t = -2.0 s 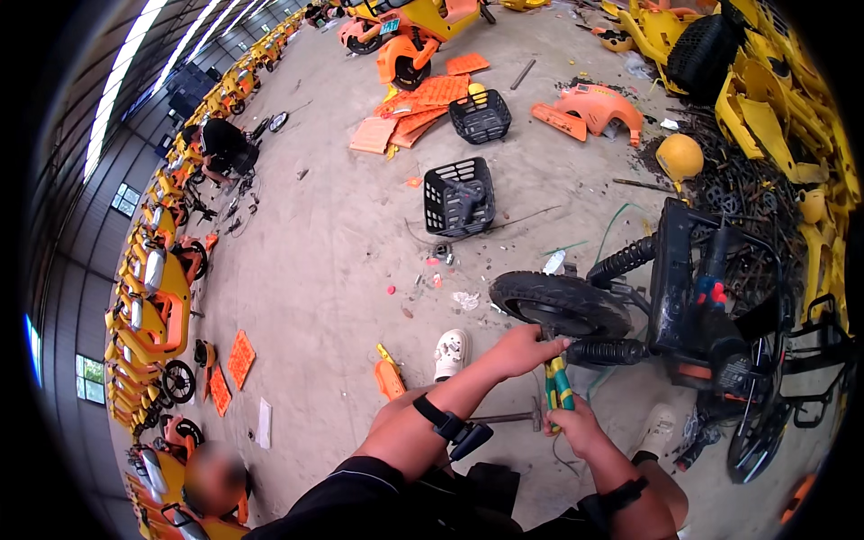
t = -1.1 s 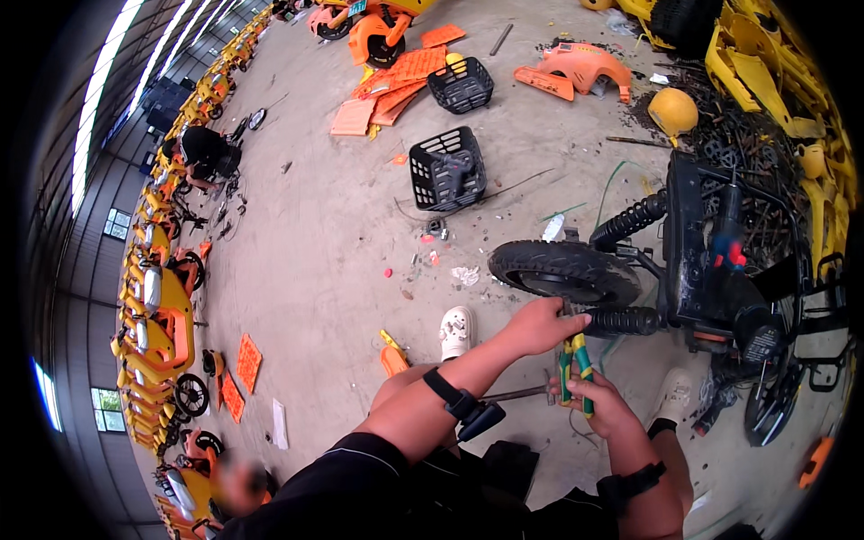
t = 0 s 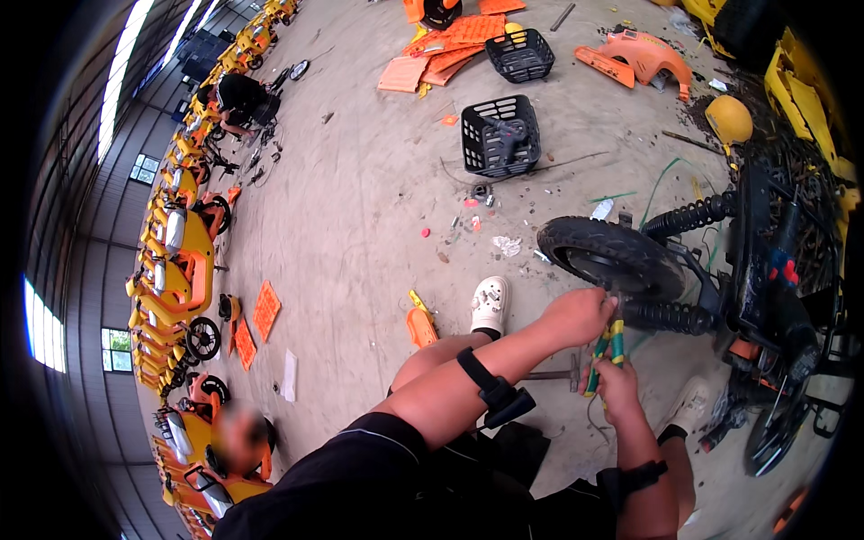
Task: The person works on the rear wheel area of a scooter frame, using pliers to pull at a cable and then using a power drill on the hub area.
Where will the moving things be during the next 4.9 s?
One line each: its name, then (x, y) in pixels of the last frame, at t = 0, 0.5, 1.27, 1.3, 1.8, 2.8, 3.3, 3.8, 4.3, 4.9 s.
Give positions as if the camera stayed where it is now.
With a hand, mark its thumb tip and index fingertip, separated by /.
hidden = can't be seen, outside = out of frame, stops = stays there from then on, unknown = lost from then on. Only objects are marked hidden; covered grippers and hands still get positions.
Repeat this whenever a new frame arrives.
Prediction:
green and yellow pliers: (610, 339) (595, 327) (616, 324) (618, 327) (650, 339) (629, 333) (628, 342) (633, 345) (641, 346) (629, 326)
thin black cable: (590, 408) (582, 406) (615, 359) (616, 357) (636, 323) (632, 343) (612, 340) (610, 337) (612, 330) (615, 322)
left hand: (615, 301)/(597, 309) (592, 293)/(579, 296) (621, 302)/(609, 300) (622, 304)/(609, 303) (638, 288)/(640, 297) (636, 273)/(649, 288) (629, 277)/(639, 291) (629, 280)/(640, 292) (635, 284)/(645, 292) (625, 257)/(628, 260)
right hand: (598, 359)/(592, 355) (583, 349)/(579, 342) (606, 353)/(606, 360) (607, 355)/(607, 362) (634, 370)/(633, 363) (628, 374)/(642, 349) (618, 386)/(601, 365) (629, 384)/(601, 359) (639, 398)/(602, 361) (620, 377)/(629, 330)

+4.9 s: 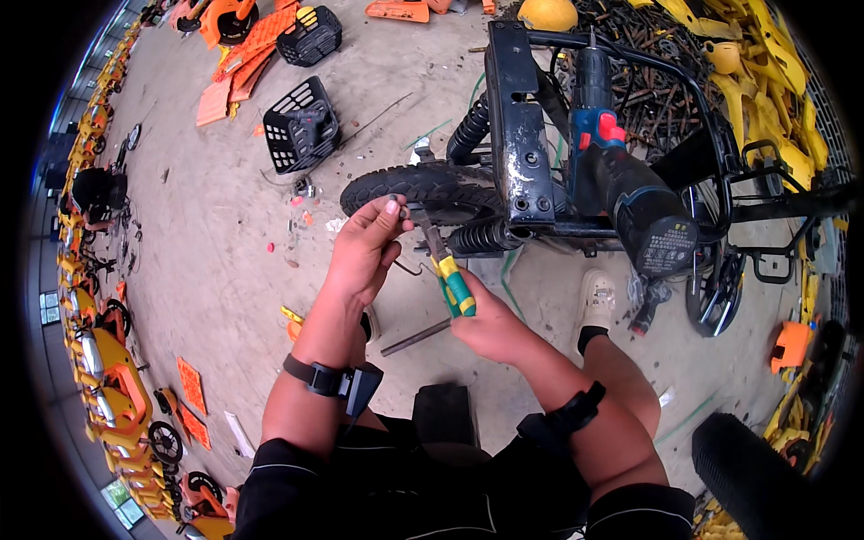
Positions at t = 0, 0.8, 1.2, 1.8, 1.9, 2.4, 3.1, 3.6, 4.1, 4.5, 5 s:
green and yellow pliers: (444, 265) (449, 278) (441, 281) (442, 281) (442, 281) (447, 276) (440, 287) (436, 293) (437, 294) (439, 295) (446, 289)
thin black cable: (413, 271) (416, 265) (413, 265) (419, 262) (419, 262) (414, 267) (409, 295) hidden hidden hidden hidden
left hand: (391, 202)/(403, 201) (416, 219)/(412, 206) (422, 229)/(418, 213) (430, 238)/(428, 222) (430, 238)/(428, 222) (389, 209)/(390, 205) (417, 232)/(421, 242) (417, 241)/(425, 241) (417, 244)/(424, 241) (420, 244)/(427, 241) (416, 232)/(427, 237)
right hand: (458, 321)/(449, 268) (456, 327)/(439, 285) (451, 333)/(430, 291) (451, 334)/(429, 292) (450, 333)/(429, 291) (455, 331)/(433, 283) (458, 340)/(419, 292) (462, 353)/(412, 296) (462, 356)/(414, 301) (463, 356)/(416, 302) (465, 339)/(424, 297)

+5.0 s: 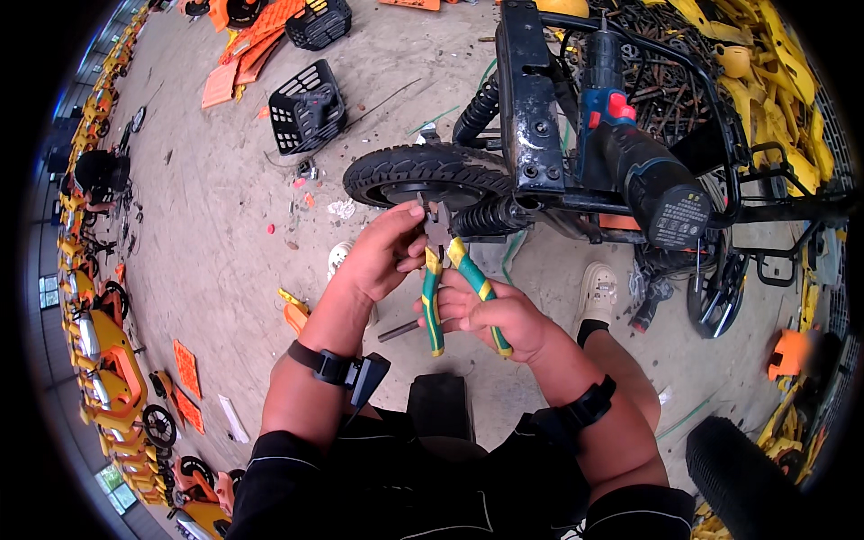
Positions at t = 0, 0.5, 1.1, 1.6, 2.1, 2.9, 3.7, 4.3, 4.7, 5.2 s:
green and yellow pliers: (448, 269) (448, 269) (447, 263) (444, 259) (440, 255) (439, 254) (477, 256) (481, 268) (482, 275) (489, 301)
thin black cable: hidden (418, 263) (418, 256) (415, 251) (412, 248) hidden (476, 298) (481, 305) (466, 303) (476, 303)
left hand: (420, 209)/(431, 215) (422, 206)/(435, 218) (418, 201)/(441, 209) (418, 193)/(442, 206) (405, 178)/(437, 205) (442, 212)/(418, 214) (467, 258)/(457, 247) (474, 262)/(471, 261) (469, 266)/(453, 273) (480, 280)/(468, 282)
right hand: (466, 320)/(425, 277) (454, 314)/(421, 277) (448, 298)/(424, 283) (444, 290)/(423, 286) (438, 287)/(424, 284) (428, 276)/(429, 277) (496, 280)/(515, 250) (503, 297)/(523, 279) (486, 312)/(502, 298) (485, 339)/(501, 324)

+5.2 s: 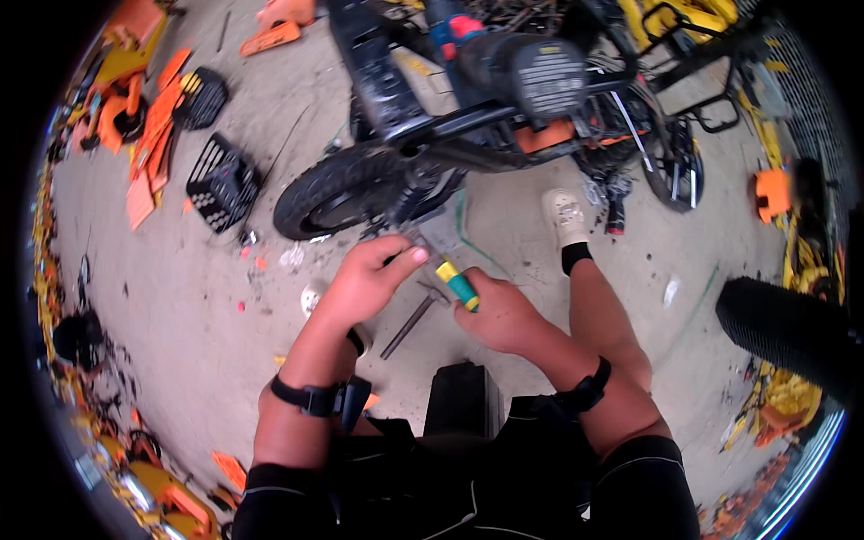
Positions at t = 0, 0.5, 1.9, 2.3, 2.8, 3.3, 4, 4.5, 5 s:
green and yellow pliers: (444, 270) (430, 262) (406, 289) (415, 283) (412, 277) (413, 253) (414, 243) (403, 260) (401, 265)
thin black cable: (428, 277) (424, 276) (427, 263) (435, 259) (418, 241) (385, 270) (395, 260) (397, 284) (403, 299)
left hand: (420, 254)/(413, 261) (386, 232)/(394, 251) (348, 234)/(375, 244) (358, 223)/(384, 236) (355, 210)/(385, 229) (354, 225)/(380, 228) (382, 261)/(385, 228) (371, 253)/(365, 242) (362, 247)/(353, 251)
right hand: (458, 306)/(468, 286) (455, 303)/(462, 288) (441, 332)/(404, 319) (455, 327)/(409, 318) (456, 325)/(403, 310) (449, 295)/(404, 286) (443, 280)/(408, 267) (431, 295)/(396, 279) (430, 298)/(392, 286)

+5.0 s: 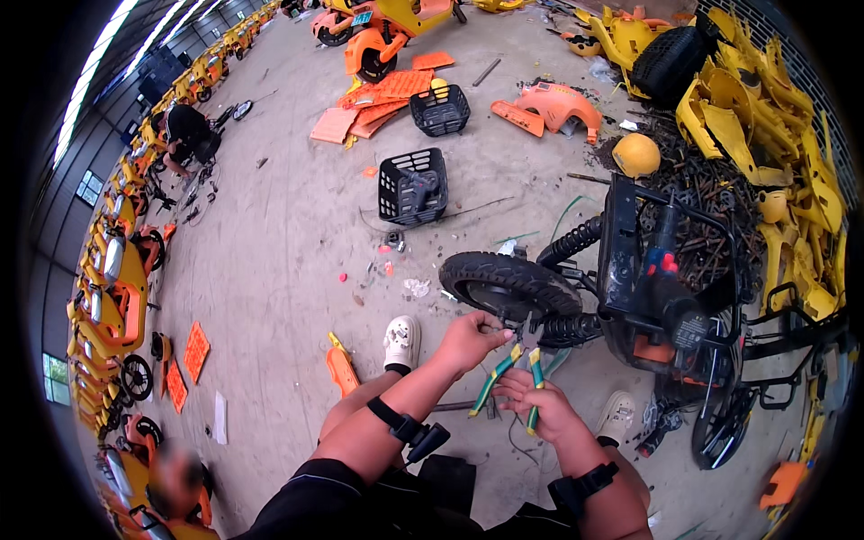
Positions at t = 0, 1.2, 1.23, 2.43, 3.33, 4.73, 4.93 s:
green and yellow pliers: (521, 364) (522, 358) (523, 358) (533, 344) (526, 351) (522, 356) (528, 351)
thin black cable: (502, 385) (502, 348) (503, 348) (518, 346) (513, 337) (511, 344) (511, 346)
left hand: (509, 334)/(499, 330) (501, 287)/(505, 295) (502, 287)/(505, 295) (521, 296)/(521, 307) (524, 314)/(509, 325) (523, 327)/(513, 325) (525, 330)/(516, 323)
right hand: (523, 398)/(501, 371) (515, 389)/(497, 365) (514, 389)/(498, 366) (536, 386)/(557, 344) (517, 390)/(525, 355) (510, 391)/(516, 356) (515, 387)/(526, 347)

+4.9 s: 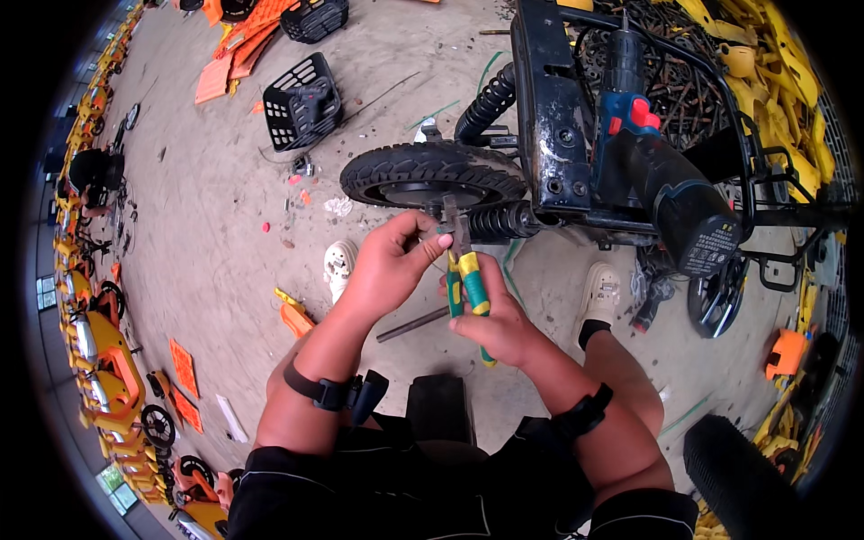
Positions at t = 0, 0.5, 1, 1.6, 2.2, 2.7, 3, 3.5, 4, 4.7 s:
green and yellow pliers: (463, 267) (478, 267) (484, 268) (464, 258) (465, 263) (456, 243) (443, 248) (449, 240) (455, 248) (441, 294)
thin black cable: (437, 267) (456, 276) (449, 278) (441, 281) (436, 290) (428, 269) (412, 263) (404, 245) (417, 245) (405, 271)
left hand: (449, 243)/(437, 234) (464, 286)/(466, 251) (476, 267)/(479, 242) (439, 237)/(452, 248) (427, 240)/(436, 237) (420, 221)/(430, 224) (410, 228)/(414, 236) (391, 200)/(400, 208) (392, 239)/(402, 226) (390, 217)/(410, 229)
right hand: (457, 320)/(460, 261) (481, 313)/(502, 252) (491, 308)/(518, 244) (463, 305)/(484, 243) (479, 302)/(494, 245) (467, 287)/(475, 234) (461, 288)/(465, 244) (466, 276)/(478, 238) (458, 290)/(468, 253) (452, 341)/(433, 325)

